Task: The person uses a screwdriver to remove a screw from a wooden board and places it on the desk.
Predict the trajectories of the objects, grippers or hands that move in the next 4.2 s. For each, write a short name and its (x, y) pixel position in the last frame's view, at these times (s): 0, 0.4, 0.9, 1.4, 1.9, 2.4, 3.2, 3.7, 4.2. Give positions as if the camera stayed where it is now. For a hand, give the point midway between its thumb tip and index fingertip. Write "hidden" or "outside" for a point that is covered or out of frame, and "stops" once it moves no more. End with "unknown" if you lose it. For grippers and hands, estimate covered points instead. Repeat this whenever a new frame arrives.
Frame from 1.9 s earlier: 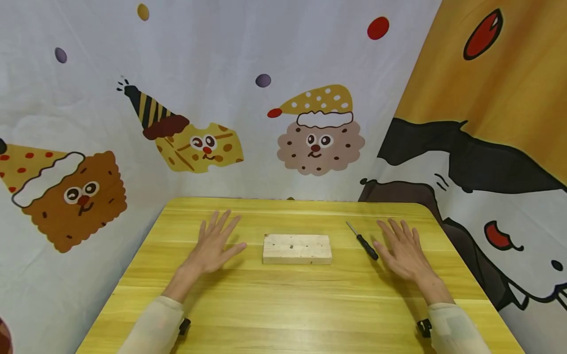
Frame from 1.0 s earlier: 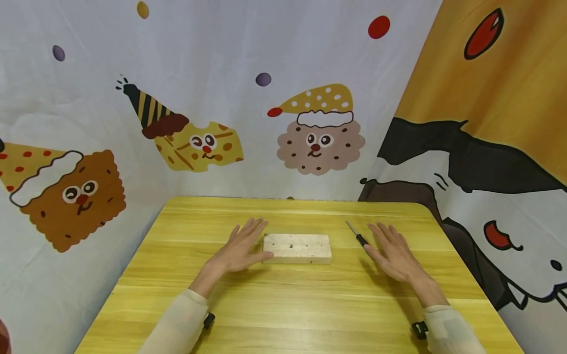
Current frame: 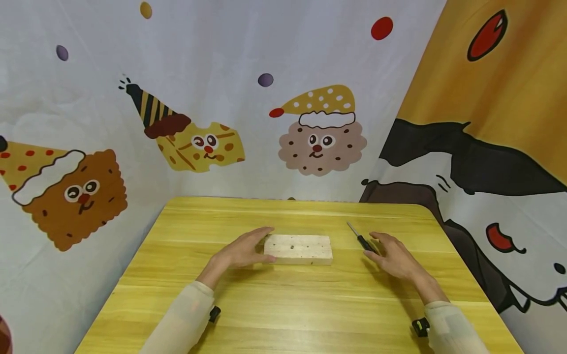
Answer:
black-handled screwdriver: (363, 242) (363, 242) (363, 241) (362, 240) (361, 242) (364, 233) (341, 224) (320, 230) (311, 232)
right hand: (369, 242) (369, 247) (369, 250) (369, 252) (372, 250) (374, 234) (351, 223) (327, 227) (315, 228)

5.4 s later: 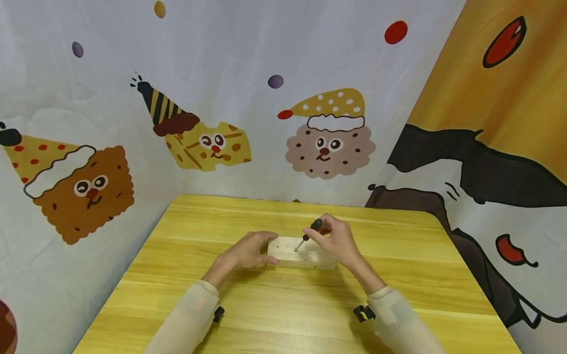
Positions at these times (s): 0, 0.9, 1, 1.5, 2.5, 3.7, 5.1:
right hand: (311, 233) (305, 224) (306, 222) (306, 223) (304, 222) (299, 226) (298, 225)

